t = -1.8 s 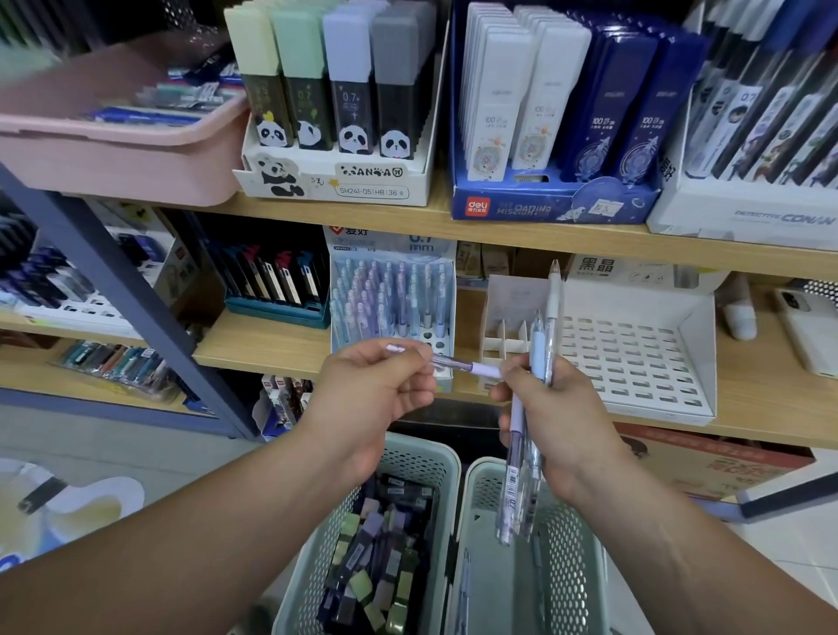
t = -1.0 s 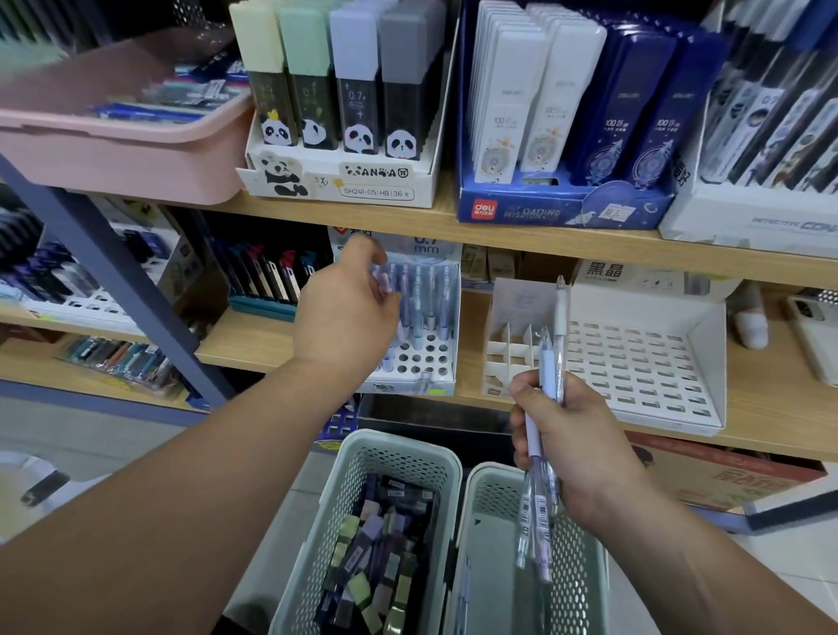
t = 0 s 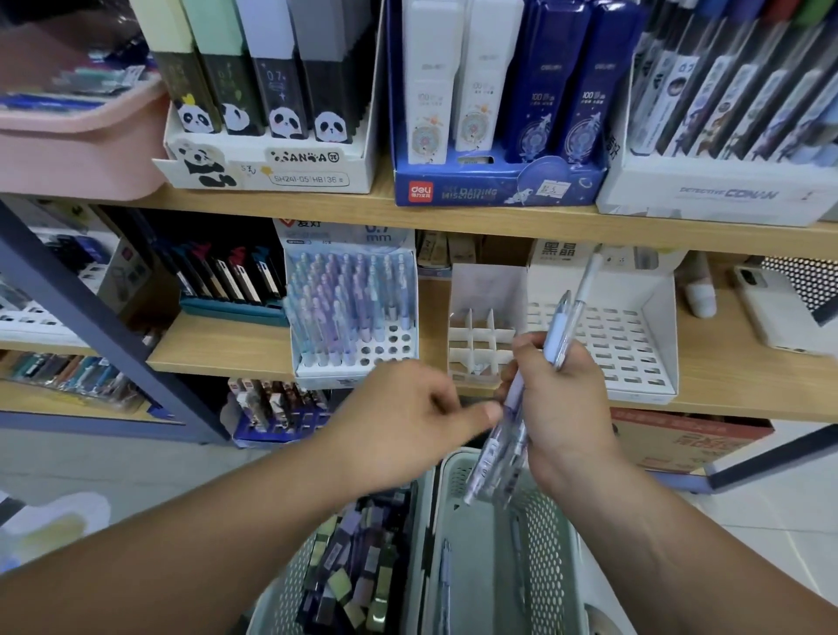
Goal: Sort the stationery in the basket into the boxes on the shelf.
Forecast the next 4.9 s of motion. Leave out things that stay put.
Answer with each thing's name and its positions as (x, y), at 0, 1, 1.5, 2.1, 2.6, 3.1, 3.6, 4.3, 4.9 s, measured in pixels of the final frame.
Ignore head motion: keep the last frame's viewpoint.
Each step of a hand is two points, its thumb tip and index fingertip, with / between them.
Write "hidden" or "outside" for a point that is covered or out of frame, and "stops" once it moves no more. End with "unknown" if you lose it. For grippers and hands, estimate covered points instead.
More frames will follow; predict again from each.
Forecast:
purple mechanical pencil: (495, 439) (382, 318) (350, 311) (359, 313) hidden hidden hidden hidden hidden
white mechanical pencil: (579, 308) (534, 321) (488, 339) (509, 329) (515, 326) (478, 319) (428, 345) (414, 339) hidden
pale teal mechanical pencil: hidden hidden hidden hidden hidden hidden hidden (509, 383) (487, 365)
light blue mechanical pencil: (545, 364) (507, 389) (486, 394) (504, 387) (503, 388) (478, 390) (457, 425) (521, 389) (508, 392)
left hand: (502, 412)/(460, 432) (366, 307)/(365, 309) (346, 287)/(337, 287) (361, 293)/(348, 284) (365, 306)/(348, 288) (451, 340)/(447, 328) (421, 318)/(419, 335) (387, 326)/(390, 331) (423, 354)/(421, 338)
right hand: (520, 339)/(517, 345) (481, 359)/(482, 368) (453, 383)/(455, 390) (472, 374)/(472, 385) (464, 365)/(469, 374) (448, 387)/(444, 385) (425, 431)/(417, 422) (479, 350)/(481, 358) (464, 374)/(463, 382)

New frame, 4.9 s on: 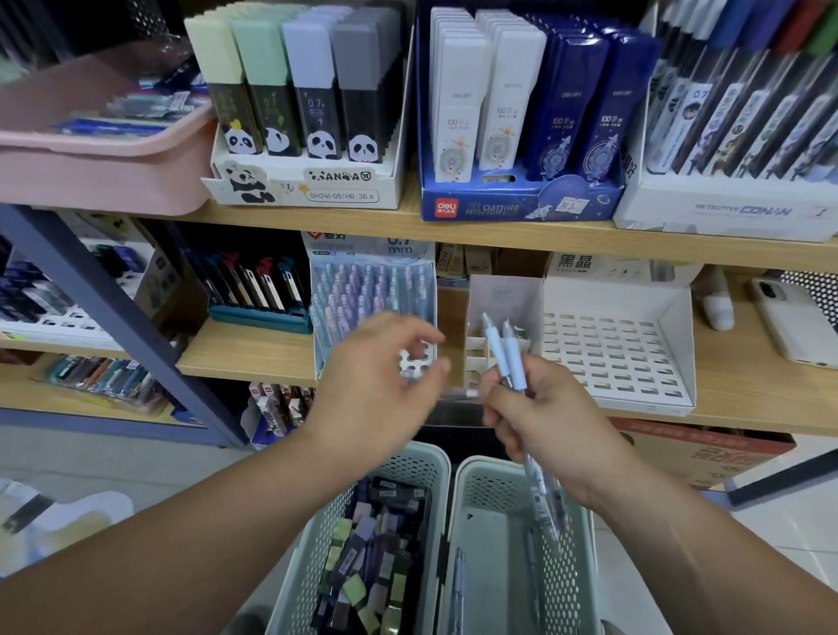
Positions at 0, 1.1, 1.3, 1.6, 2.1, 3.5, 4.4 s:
white mechanical pencil: hidden (404, 294) (382, 295) (394, 303) hidden hidden hidden
pale teal mechanical pencil: (505, 373) (513, 377) (512, 376) (506, 378) (513, 376) (515, 425) (369, 320)
light blue mechanical pencil: (526, 399) (531, 400) (530, 399) (523, 401) (531, 398) (558, 376) (523, 395)
left hand: (444, 361)/(443, 345) (394, 282)/(374, 271) (370, 276)/(354, 270) (383, 283)/(374, 279) (407, 290)/(398, 285) (508, 469)/(492, 461) (361, 290)/(348, 276)
right hand: (483, 381)/(483, 388) (491, 373)/(484, 384) (492, 371)/(485, 384) (486, 380)/(481, 386) (493, 378)/(487, 384) (537, 349)/(536, 343) (489, 371)/(487, 373)

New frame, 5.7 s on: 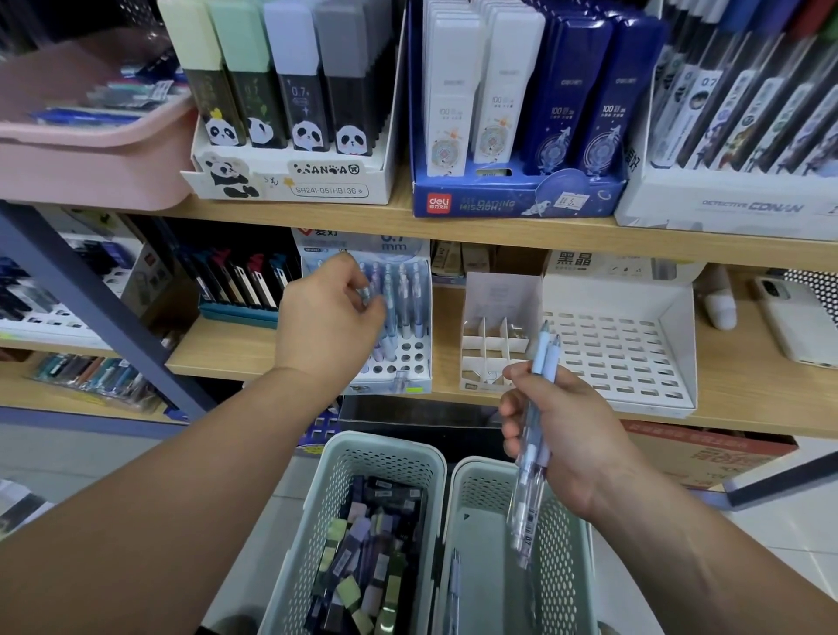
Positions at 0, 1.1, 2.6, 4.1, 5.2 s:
pale teal mechanical pencil: (524, 484) (478, 459) (370, 327) hidden hidden
white mechanical pencil: hidden hidden (507, 502) (493, 393) (427, 366)
purple mechanical pencil: (532, 504) (478, 472) (511, 501) (507, 407) (498, 455)
light blue mechanical pencil: (542, 399) (529, 388) (522, 394) (550, 370) (552, 380)
left hand: (373, 296)/(363, 293) (493, 419)/(462, 392) (358, 302)/(343, 300) (465, 427)/(466, 445) (412, 348)/(430, 347)
right hand: (507, 370)/(503, 371) (513, 344)/(489, 350) (485, 359)/(479, 358) (528, 337)/(519, 324) (524, 344)/(514, 332)

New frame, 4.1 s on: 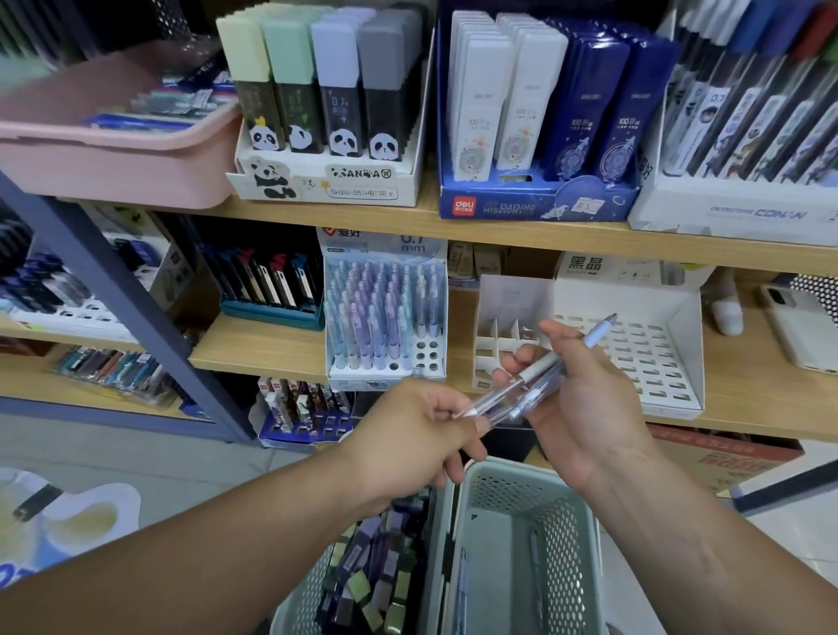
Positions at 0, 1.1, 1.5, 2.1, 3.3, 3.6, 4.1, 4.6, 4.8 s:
white mechanical pencil: (508, 388) (446, 361) (416, 310) (420, 312) hidden hidden hidden hidden hidden
purple mechanical pencil: (521, 402) (512, 448) (512, 465) (529, 466) (503, 374) (389, 325) (379, 333) (396, 337) hidden
light blue mechanical pencil: (563, 367) (564, 377) (552, 384) (570, 385) (566, 374) (515, 394) (523, 391) (527, 386) (517, 383)
left hand: (482, 420)/(482, 436) (431, 344)/(448, 343) (408, 286)/(407, 276) (422, 292)/(418, 282) (458, 394)/(457, 387) (374, 312)/(372, 320) (378, 309)/(366, 332) (397, 313)/(383, 313) (394, 303)/(389, 295)
right hand: (542, 335)/(534, 322) (538, 343)/(528, 331) (523, 354)/(511, 344) (541, 357)/(525, 347) (544, 344)/(532, 333) (490, 361)/(472, 364) (492, 356)/(476, 366) (523, 368)/(479, 368) (501, 371)/(485, 361)

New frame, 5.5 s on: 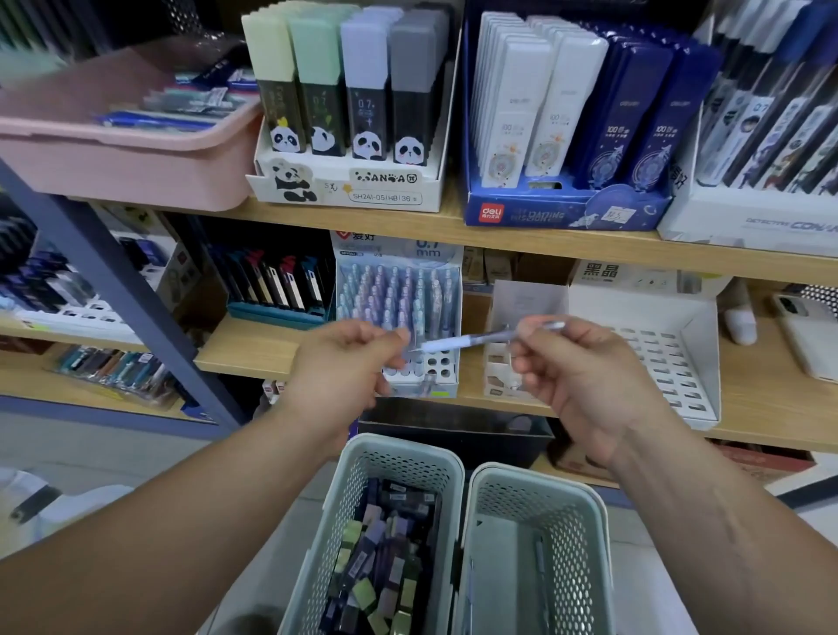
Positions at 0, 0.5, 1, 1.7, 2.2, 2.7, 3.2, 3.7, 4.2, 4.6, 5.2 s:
light blue mechanical pencil: (484, 338) (468, 317) (449, 323) hidden hidden hidden hidden hidden hidden hidden hidden
light blue mechanical pencil: (542, 583) (542, 583) (542, 583) (542, 583) (542, 583) (525, 557) (513, 551) (478, 579) (490, 589) (550, 564) (517, 402)
light blue mechanical pencil: hidden hidden hidden (465, 620) (465, 620) (465, 620) (465, 620) (464, 616) (479, 608) (527, 559) (437, 448)
light blue mechanical pencil: hidden hidden hidden (461, 620) (461, 620) (461, 620) (461, 620) (461, 615) (474, 609) (521, 561) (426, 458)
left hand: (400, 331)/(394, 345) (376, 340)/(359, 286) (385, 354)/(360, 280) (390, 349)/(379, 324) (462, 538)/(435, 538) (460, 568)/(438, 567) (459, 568)/(440, 565) (460, 569)/(443, 565) (460, 570)/(438, 564) (522, 506)/(514, 535) (405, 408)/(428, 411)
right hand: (517, 331)/(515, 326) (478, 300)/(473, 302) (448, 310)/(449, 315) (490, 331)/(494, 347) (510, 569)/(525, 565) (509, 596)/(518, 589) (508, 568)/(510, 583) (464, 584)/(465, 595) (473, 583)/(471, 596) (511, 534)/(502, 544) (506, 402)/(482, 409)

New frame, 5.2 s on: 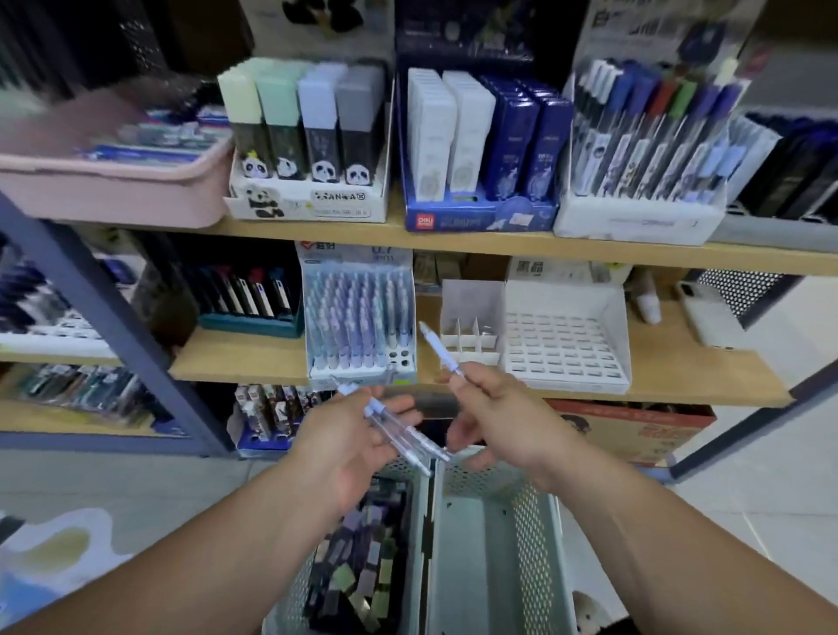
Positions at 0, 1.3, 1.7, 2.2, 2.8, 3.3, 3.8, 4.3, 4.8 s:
light blue mechanical pencil: (452, 364) (390, 315) (388, 315) hidden hidden hidden hidden hidden hidden
light blue mechanical pencil: (399, 423) (354, 403) (360, 397) (369, 384) (393, 333) (422, 329) (411, 333) hidden hidden
light blue mechanical pencil: (390, 432) (344, 409) (353, 405) (359, 390) (350, 387) (337, 396) (346, 375) (346, 332) (396, 300)
left hand: (369, 388)/(389, 390) (343, 357)/(354, 351) (354, 360)/(372, 357) (356, 347)/(368, 339) (345, 350)/(355, 345) (330, 363)/(353, 363) (344, 346)/(357, 348) (329, 327)/(340, 328) (314, 326)/(329, 342)
right hand: (450, 373)/(432, 381) (414, 320)/(412, 315) (401, 318)/(410, 320) (381, 358)/(398, 372) (438, 326)/(427, 317) (425, 306)/(422, 311) (402, 324)/(411, 325) (384, 347)/(396, 337) (433, 277)/(424, 276)

